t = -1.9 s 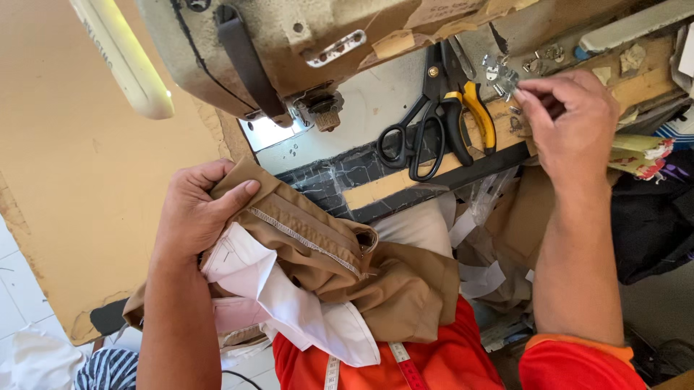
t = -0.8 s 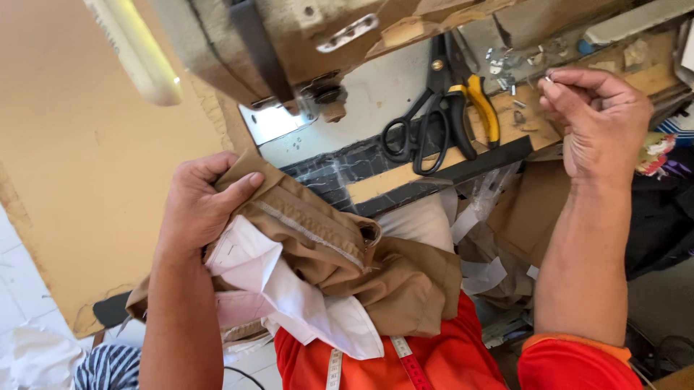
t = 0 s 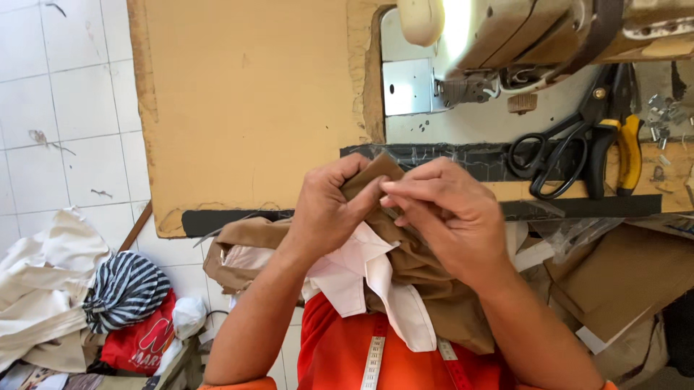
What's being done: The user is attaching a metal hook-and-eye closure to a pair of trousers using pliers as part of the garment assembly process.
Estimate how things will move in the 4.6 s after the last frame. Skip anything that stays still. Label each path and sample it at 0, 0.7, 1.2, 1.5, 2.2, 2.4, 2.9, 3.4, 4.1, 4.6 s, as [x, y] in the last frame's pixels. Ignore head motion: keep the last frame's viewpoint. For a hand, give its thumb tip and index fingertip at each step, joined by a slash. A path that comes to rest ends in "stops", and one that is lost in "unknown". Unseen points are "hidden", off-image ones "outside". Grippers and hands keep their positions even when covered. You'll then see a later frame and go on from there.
small pronged metal fastener: [500, 174] [387, 185] hidden hidden hidden hidden hidden [388, 178] hidden hidden
left hand: [384, 179]/[368, 196] [382, 182]/[375, 196] [387, 184]/[389, 188] [378, 181]/[389, 188] [379, 179]/[395, 171] [382, 179]/[396, 170] [386, 184]/[395, 170] [386, 179]/[394, 168] [386, 176]/[392, 165] [387, 176]/[392, 171]
right hand: [396, 200]/[385, 189] [392, 190]/[398, 187] [392, 177]/[399, 174] [390, 182]/[399, 180] [390, 181]/[400, 181] [394, 180]/[401, 180] [393, 180]/[401, 180] [403, 175]/[403, 173] [398, 172]/[389, 166] [402, 171]/[389, 163]

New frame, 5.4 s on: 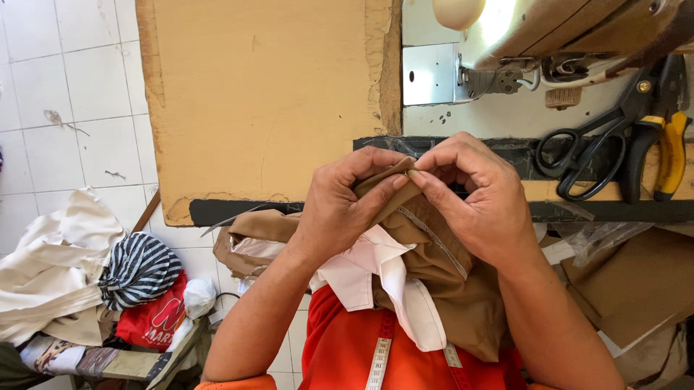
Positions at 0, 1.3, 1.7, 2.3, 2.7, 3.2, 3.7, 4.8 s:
left hand: [403, 178]/[409, 165] [401, 182]/[405, 177] [394, 186]/[406, 176] [401, 139]/[399, 151] [402, 188]/[405, 159] [394, 172]/[411, 154] [400, 171]/[418, 157] [404, 177]/[406, 181]
right hand: [417, 171]/[419, 173] [411, 190]/[410, 191] [409, 186]/[413, 195] [413, 150]/[419, 163] [421, 165]/[420, 179] [413, 191]/[413, 176] [419, 182]/[417, 179] [423, 198]/[421, 202]

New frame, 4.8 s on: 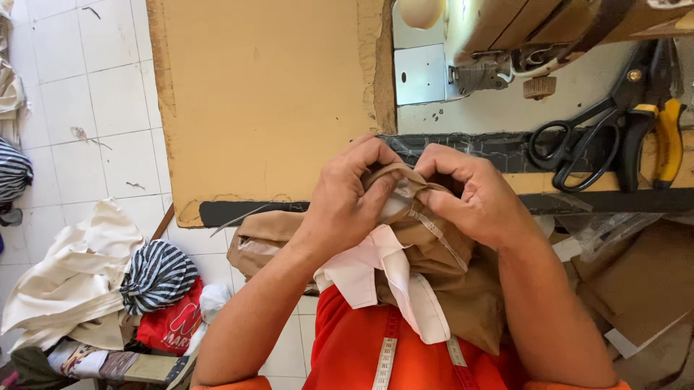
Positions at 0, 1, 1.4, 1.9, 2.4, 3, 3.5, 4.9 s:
brown trousers with white pocket lining: [399, 249] [398, 255] [402, 257] [401, 260] [406, 255] [428, 256] [442, 257] [391, 266]
left hand: [398, 171]/[400, 175] [401, 181]/[404, 187] [421, 193]/[416, 195] [419, 211]/[416, 205] [417, 201]/[415, 202] [393, 183]/[385, 189] [399, 181]/[387, 189] [394, 177]/[387, 196]
right hand: [418, 191]/[417, 195] [418, 178]/[415, 191] [429, 178]/[427, 198] [423, 206]/[439, 214] [419, 212]/[430, 210] outside outside [432, 187]/[425, 177]

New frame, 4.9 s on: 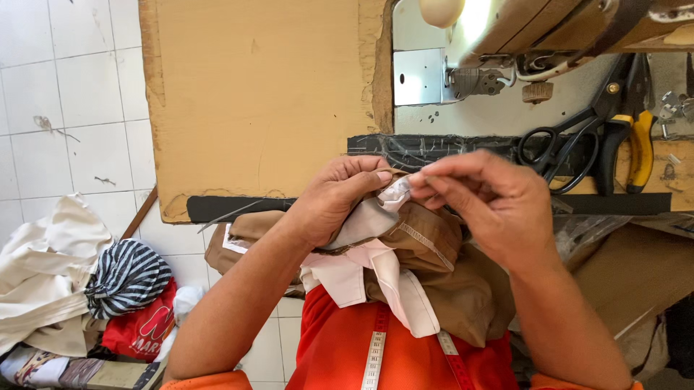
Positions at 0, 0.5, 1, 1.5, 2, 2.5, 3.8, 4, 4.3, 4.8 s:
brown trousers with white pocket lining: [388, 260] [388, 262] [389, 265] [392, 267] [393, 273] [393, 275] [383, 243] [389, 254] [384, 250] [383, 251]
pliers with yellow and black handles: [633, 122] [633, 122] [633, 122] [633, 122] [633, 122] [633, 122] [632, 126] [630, 124] [634, 142] [554, 225]
small silver backing plate with holes: hidden [408, 188] [412, 201] [421, 211] [425, 227] [424, 230] hidden hidden [376, 177] [400, 183]
left hand: [393, 173]/[386, 191] [407, 182]/[402, 201] [415, 188]/[407, 204] [421, 197]/[424, 214] [427, 211]/[425, 231] [425, 215]/[439, 230] [260, 135]/[263, 133] [352, 174]/[354, 172] [372, 174]/[364, 186] [398, 180]/[388, 187]
right hand: [431, 183]/[425, 173] [417, 186]/[417, 182] [420, 207]/[417, 199] [434, 220]/[426, 212] [446, 233]/[435, 227] [442, 243]/[437, 233] [627, 170]/[658, 144] [635, 148]/[660, 112] [642, 154]/[652, 129] [560, 259]/[516, 245]

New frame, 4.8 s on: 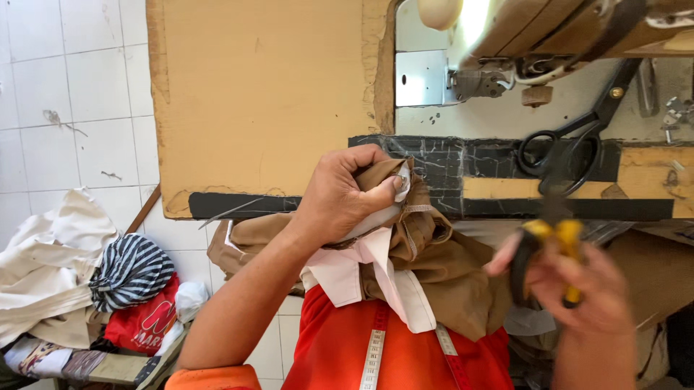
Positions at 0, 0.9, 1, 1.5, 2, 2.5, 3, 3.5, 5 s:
pliers with yellow and black handles: [554, 230] [466, 238] [466, 238] [469, 233] [473, 235] [471, 229] [474, 217] [479, 211] [486, 180]
small silver backing plate with holes: [400, 184] [407, 193] [406, 193] [405, 192] [406, 193] [408, 193] [405, 179] [411, 173] [403, 173]
left hand: [398, 181]/[388, 188] [398, 194]/[385, 198] [398, 195]/[378, 198] [393, 193]/[371, 198] [398, 198]/[375, 204] [404, 184]/[383, 195] [400, 175]/[380, 193] [407, 168]/[386, 185] [399, 162]/[373, 179]
right hand: [559, 263]/[516, 249] [468, 257]/[460, 278] [468, 257]/[462, 278] [464, 257]/[475, 265] [467, 255]/[477, 276] [460, 243]/[459, 233] [482, 238]/[474, 200] [495, 240]/[488, 175] [517, 176]/[482, 141]

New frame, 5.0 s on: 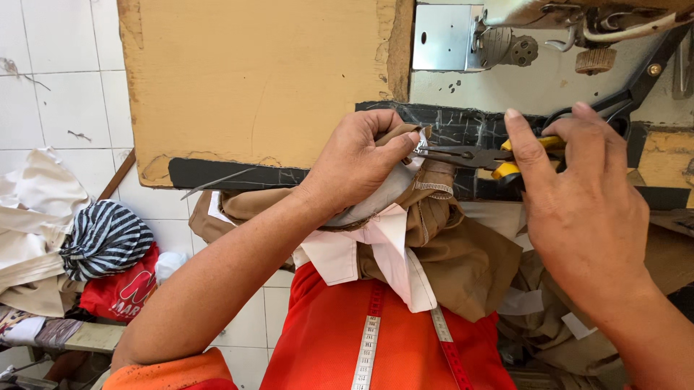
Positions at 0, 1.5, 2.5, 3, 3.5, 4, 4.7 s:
brown trousers with white pocket lining: [388, 230] [393, 222] [407, 232] [406, 230] [402, 230] [401, 230] [395, 232]
pliers with yellow and black handles: [505, 159] [480, 193] [504, 202] [485, 213] [481, 212] [483, 214] [479, 218]
small silver backing plate with holes: [420, 146] [413, 147] [430, 166] [429, 163] [427, 162] [425, 167] [419, 173]
left hand: [416, 133]/[387, 151] [408, 145]/[392, 161] [423, 163]/[402, 175] [421, 165]/[405, 174] [419, 163]/[401, 173] [416, 167]/[403, 177] [410, 169]/[391, 178]
right hand: [544, 156]/[513, 115] [497, 213]/[490, 166] [506, 227]/[503, 189] [476, 229]/[485, 254] [472, 227]/[485, 257] [472, 230]/[488, 256] [470, 236]/[483, 217]

